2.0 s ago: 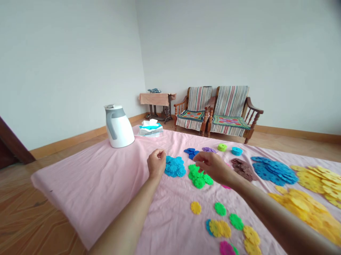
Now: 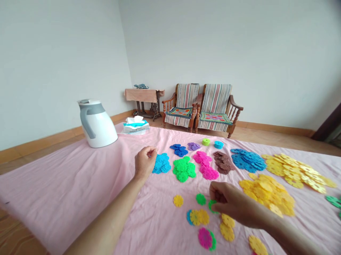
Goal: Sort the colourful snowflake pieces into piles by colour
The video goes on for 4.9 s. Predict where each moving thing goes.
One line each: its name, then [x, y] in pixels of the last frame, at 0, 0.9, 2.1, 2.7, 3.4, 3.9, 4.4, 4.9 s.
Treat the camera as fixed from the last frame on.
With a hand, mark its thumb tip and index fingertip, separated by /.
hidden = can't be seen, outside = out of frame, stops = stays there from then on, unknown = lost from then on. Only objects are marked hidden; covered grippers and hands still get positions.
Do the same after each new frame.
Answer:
green snowflake piece: [213, 242] [213, 242] [210, 234] hidden hidden hidden hidden hidden
pink snowflake piece: [205, 237] [205, 237] [205, 237] [205, 237] [206, 200] hidden hidden hidden
blue snowflake piece: [189, 217] [189, 217] [189, 217] [189, 217] [189, 217] [189, 217] [193, 217] [199, 200]
left hand: [157, 150]/[158, 152] [157, 150]/[158, 152] [157, 151]/[158, 152] [158, 151]/[159, 153] [158, 152]/[159, 153] [158, 152]/[159, 153] [159, 153]/[160, 154] [187, 177]/[185, 179]
right hand: [219, 206]/[218, 203] [208, 204]/[205, 197] [221, 238]/[217, 232] [202, 187]/[199, 188] [212, 200]/[211, 201] [214, 170]/[213, 171] [199, 227]/[191, 216] [207, 202]/[205, 199]

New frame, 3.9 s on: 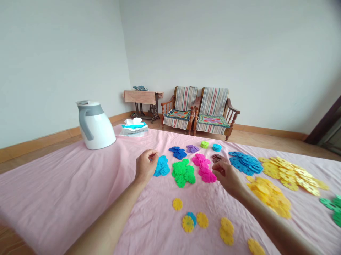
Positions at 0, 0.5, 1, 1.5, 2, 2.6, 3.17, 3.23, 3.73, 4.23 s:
blue snowflake piece: [192, 218] [194, 221] [200, 203] [162, 161] hidden hidden hidden hidden hidden hidden
yellow snowflake piece: [226, 237] [226, 237] [226, 237] [226, 237] [226, 237] [226, 237] [227, 232] [226, 232] [275, 204] hidden
left hand: [158, 154]/[159, 156] [159, 155]/[160, 157] [187, 180]/[185, 182] [164, 161]/[163, 166] [163, 157]/[163, 159] stops
right hand: [213, 173]/[213, 174] [199, 230]/[191, 219] [207, 205]/[205, 202] [214, 189]/[214, 191] [238, 233]/[225, 220] [262, 194]/[259, 196] [237, 236]/[228, 230] [239, 233]/[233, 229] [266, 209]/[265, 211] outside

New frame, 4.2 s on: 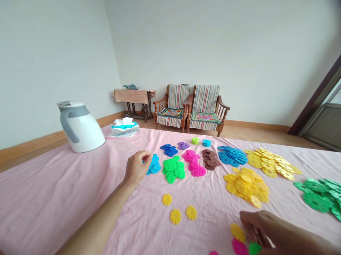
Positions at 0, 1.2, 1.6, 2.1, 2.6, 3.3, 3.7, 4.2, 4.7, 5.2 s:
yellow snowflake piece: [191, 212] [192, 212] [245, 180] hidden hidden hidden hidden hidden hidden hidden
yellow snowflake piece: [238, 232] [238, 232] [238, 232] [232, 229] [231, 230] [231, 227] [231, 228] hidden hidden hidden
yellow snowflake piece: [167, 200] [167, 200] [167, 200] [167, 200] [167, 200] [170, 188] [170, 175] [175, 181] [187, 195] hidden
left hand: [152, 156]/[152, 158] [154, 158]/[155, 161] [154, 158]/[155, 160] [154, 158]/[155, 160] [166, 200]/[170, 196] [169, 190]/[172, 188] [169, 175]/[170, 174] [174, 181]/[175, 179] [190, 196]/[186, 194] [176, 233]/[179, 216]
right hand: [269, 254]/[261, 247] [199, 215]/[197, 210] [240, 182]/[240, 183] [246, 234]/[233, 225] [246, 234]/[231, 223] [246, 234]/[235, 225] [239, 229]/[233, 226] [243, 175]/[241, 173] [191, 197]/[191, 201] [243, 179]/[242, 180]

